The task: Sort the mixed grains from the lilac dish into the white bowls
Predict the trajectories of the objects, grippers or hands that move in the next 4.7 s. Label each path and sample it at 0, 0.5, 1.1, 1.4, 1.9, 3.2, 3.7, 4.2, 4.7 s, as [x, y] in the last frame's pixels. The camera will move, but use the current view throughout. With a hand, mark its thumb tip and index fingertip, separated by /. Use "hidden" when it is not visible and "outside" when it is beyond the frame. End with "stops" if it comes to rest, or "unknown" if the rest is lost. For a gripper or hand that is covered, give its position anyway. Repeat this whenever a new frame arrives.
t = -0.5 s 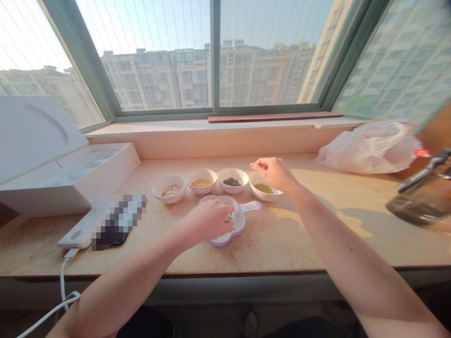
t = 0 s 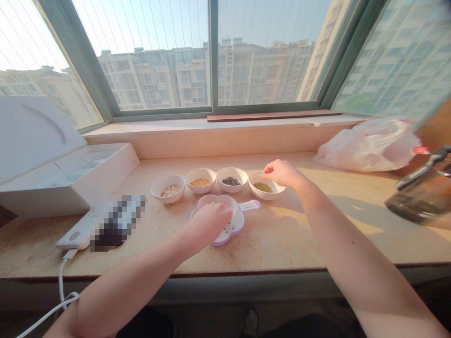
small dark bean: hidden hidden [231, 191] [227, 187] [233, 179] hidden hidden hidden hidden
left hand: [218, 219]/[220, 227] [218, 210]/[230, 215] [227, 192]/[239, 186] [222, 190]/[234, 180] unknown
right hand: [263, 177]/[263, 179] [264, 183]/[262, 184] [226, 197]/[234, 204] [226, 188]/[230, 192] [230, 179]/[233, 179] [229, 189]/[229, 184] [223, 191]/[223, 191] [233, 177]/[233, 179] [234, 177]/[233, 179]

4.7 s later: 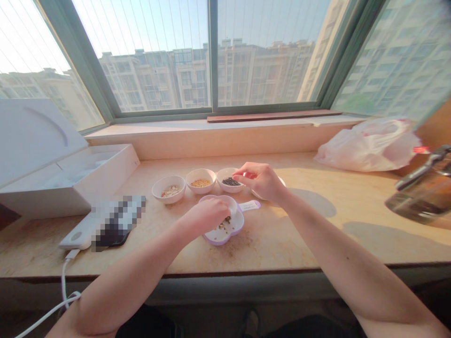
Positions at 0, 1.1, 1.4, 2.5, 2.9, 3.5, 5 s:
small dark bean: hidden [231, 189] [230, 192] [237, 176] hidden hidden hidden
small dark bean: hidden hidden hidden hidden hidden [228, 190] [231, 180]
left hand: [218, 215]/[221, 224] [224, 195]/[233, 194] [223, 193]/[231, 193] [224, 219]/[224, 227] [221, 213]/[229, 222] [230, 191]/[229, 183] [218, 217]/[218, 227]
right hand: [234, 178]/[233, 180] [248, 180]/[244, 180] [228, 198]/[233, 203] [236, 180]/[237, 180] [251, 168]/[250, 170] [249, 172]/[249, 176] [230, 181]/[231, 182]

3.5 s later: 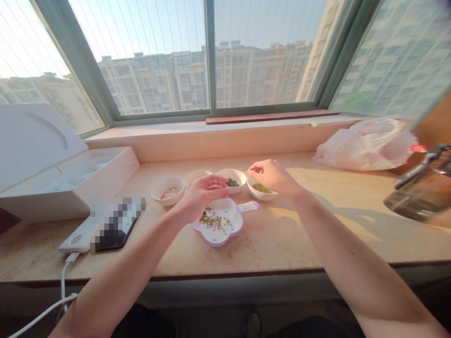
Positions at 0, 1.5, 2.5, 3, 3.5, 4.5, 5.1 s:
small dark bean: [226, 191] [230, 181] hidden hidden hidden hidden hidden
left hand: [228, 192]/[227, 184] [218, 219]/[218, 228] [228, 191]/[226, 180] [227, 188]/[221, 178] [213, 199]/[220, 198] [213, 214]/[218, 222] [215, 213]/[222, 221]
right hand: [248, 173]/[248, 177] [228, 182]/[229, 183] [251, 172]/[251, 177] [220, 193]/[221, 193] [227, 184]/[227, 187] [245, 170]/[244, 173] [260, 182]/[259, 183]

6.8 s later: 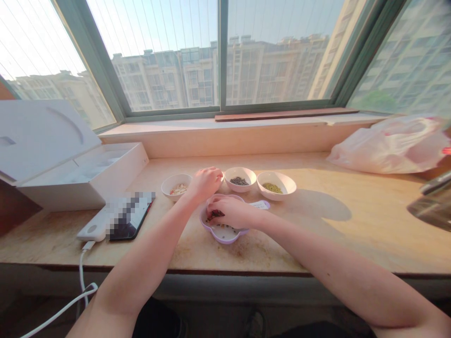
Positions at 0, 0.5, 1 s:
pinch of mixed grains: [214, 215] [213, 214] [224, 194]
left hand: [217, 178]/[220, 183] [217, 179]/[221, 183] [226, 187]/[227, 196]
right hand: [211, 222]/[209, 221] [213, 216]/[217, 220] [223, 199]/[226, 202]

